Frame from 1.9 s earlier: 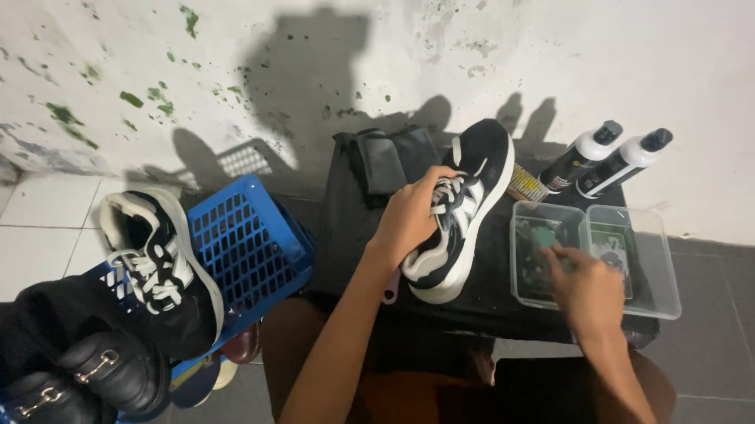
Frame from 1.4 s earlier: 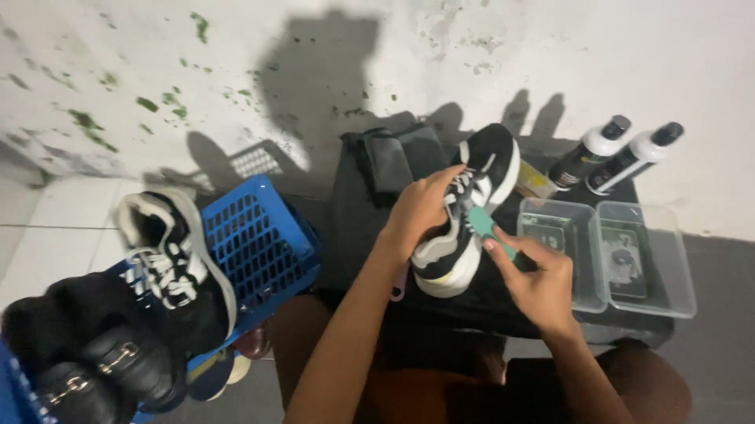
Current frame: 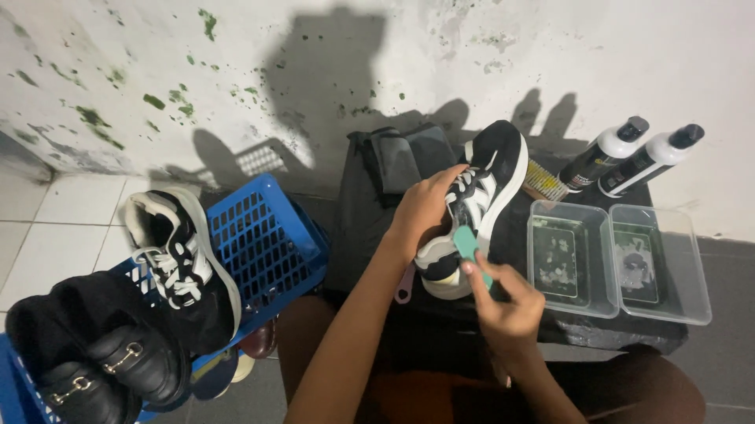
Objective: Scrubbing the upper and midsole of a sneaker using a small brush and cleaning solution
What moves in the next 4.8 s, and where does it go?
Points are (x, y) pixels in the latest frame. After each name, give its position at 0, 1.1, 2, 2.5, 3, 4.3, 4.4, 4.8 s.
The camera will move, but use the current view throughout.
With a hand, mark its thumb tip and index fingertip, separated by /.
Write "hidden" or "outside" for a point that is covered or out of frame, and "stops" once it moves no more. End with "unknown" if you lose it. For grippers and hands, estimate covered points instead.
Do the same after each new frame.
small green scrub brush: (472, 252) (476, 233) (489, 234) (480, 248) (483, 253) (482, 249) (483, 233) (560, 247)
right hand: (463, 265)/(471, 266) (469, 249)/(477, 245) (483, 252)/(491, 244) (475, 268)/(481, 258) (478, 266)/(482, 265) (477, 260)/(480, 257) (478, 243)/(483, 239) (555, 252)/(568, 251)

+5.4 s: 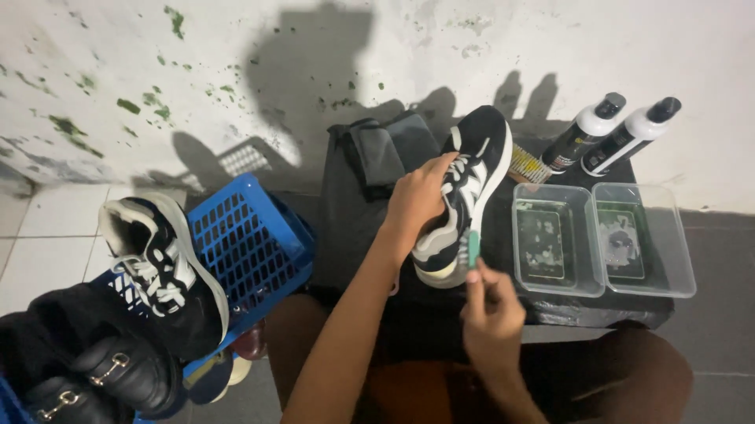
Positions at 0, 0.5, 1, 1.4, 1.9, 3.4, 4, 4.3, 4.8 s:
small green scrub brush: (474, 257) (473, 263) (483, 236) (484, 234) (486, 240) (481, 225) (487, 223) (488, 252) (492, 236)
left hand: (435, 191)/(452, 154) (436, 195)/(455, 155) (443, 190)/(458, 156) (444, 190)/(457, 158) (445, 191)/(460, 158) stops
right hand: (470, 279)/(470, 269) (468, 288)/(469, 274) (480, 249)/(477, 244) (480, 253)/(479, 243) (479, 263)/(479, 249) (477, 243)/(484, 236) (481, 243)/(486, 235) (482, 273)/(481, 262) (485, 255)/(486, 246)

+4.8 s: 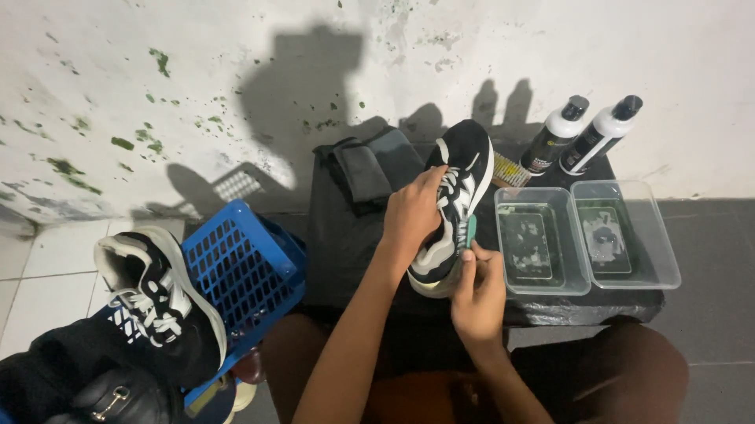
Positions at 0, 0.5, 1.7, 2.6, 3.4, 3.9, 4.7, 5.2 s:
small green scrub brush: (471, 239) (466, 258) (473, 270) (477, 241) (475, 262) (478, 240) (480, 215) (540, 223)
left hand: (431, 201)/(441, 167) (432, 203)/(442, 167) (437, 199)/(448, 169) (441, 197)/(447, 168) (440, 197)/(448, 166) (444, 193)/(448, 166) stops
right hand: (465, 258)/(466, 250) (462, 281)/(462, 271) (469, 294)/(467, 279) (474, 260)/(473, 250) (471, 286)/(472, 269) (474, 255)/(475, 245) (480, 228)/(479, 220) (533, 231)/(538, 225)

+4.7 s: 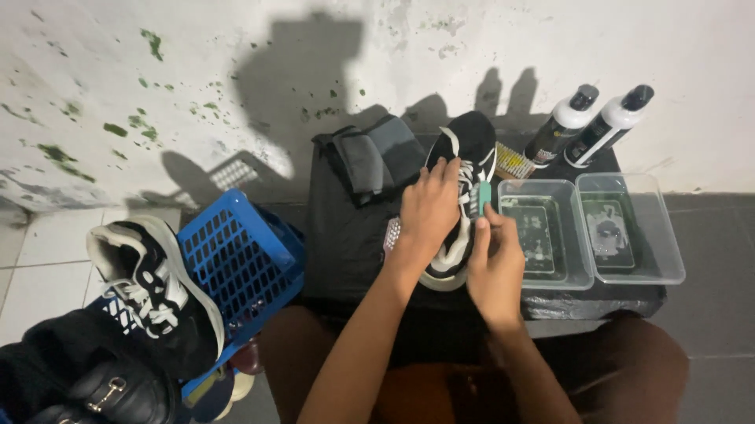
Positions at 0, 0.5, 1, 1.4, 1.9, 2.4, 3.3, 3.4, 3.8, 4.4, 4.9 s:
black and white sneaker: (464, 199) (466, 195) (453, 181) stops
small green scrub brush: (485, 206) (545, 215) (504, 247) (500, 233) (492, 252) (491, 257) (529, 229) (498, 249) (496, 241) (492, 251) (493, 226)
left hand: (447, 184)/(455, 157) (451, 182)/(455, 154) (437, 176)/(429, 149) stops
right hand: (484, 220)/(483, 211) (538, 223)/(543, 216) (508, 264)/(508, 247) (497, 251)/(497, 239) (487, 275)/(488, 258) (491, 276)/(488, 263) (526, 249)/(530, 232) (499, 270)/(499, 254) (490, 261)/(492, 247) (488, 272)/(490, 257) (499, 237)/(491, 231)

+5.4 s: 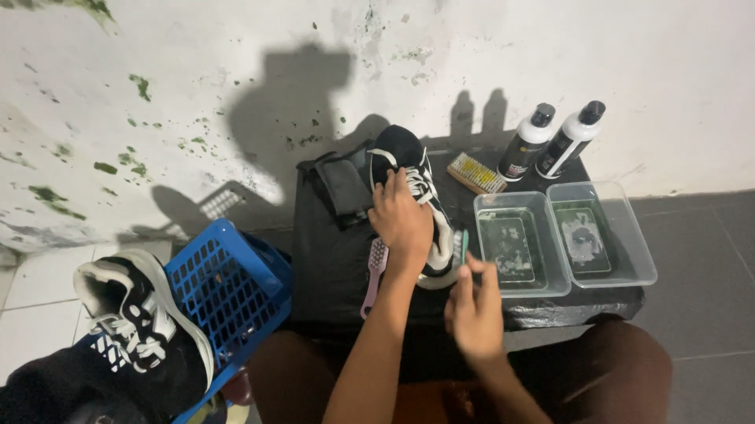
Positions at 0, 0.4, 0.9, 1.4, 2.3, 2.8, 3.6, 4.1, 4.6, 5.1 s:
small green scrub brush: (464, 254) (465, 256) (462, 278) (462, 277) (465, 261) (467, 247) (467, 249) (465, 245) (467, 253) (514, 235)
right hand: (464, 273)/(463, 263) (465, 270)/(462, 262) (464, 297)/(462, 286) (461, 297)/(461, 285) (464, 281)/(466, 269) (469, 261)/(466, 252) (473, 257)/(463, 255) (470, 255)/(466, 252) (470, 268)/(466, 258) (512, 247)/(514, 241)

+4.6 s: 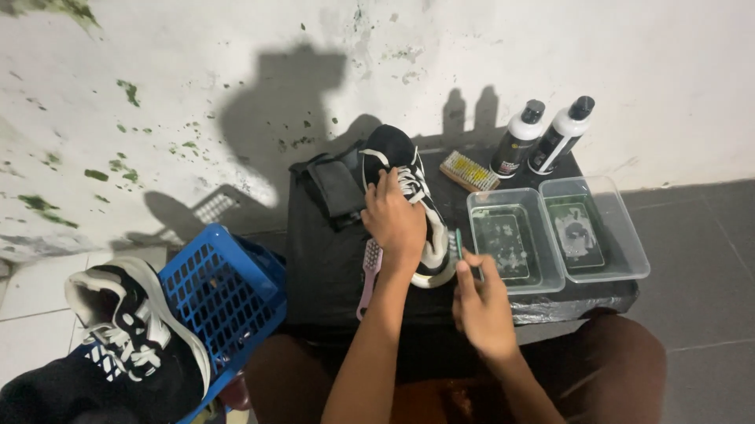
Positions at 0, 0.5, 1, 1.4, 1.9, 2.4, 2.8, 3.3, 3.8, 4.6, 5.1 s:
small green scrub brush: (459, 252) (507, 232) (458, 263) (457, 263) (456, 243) (458, 237) (459, 252) (452, 232) (451, 270) (449, 276) (455, 238)
right hand: (462, 267)/(458, 257) (504, 245)/(507, 238) (455, 290)/(456, 277) (457, 289)/(454, 277) (456, 263)/(457, 258) (459, 255)/(456, 250) (454, 271)/(456, 259) (452, 243)/(451, 245) (442, 292)/(445, 277) (432, 299)/(442, 283) (458, 253)/(454, 250)

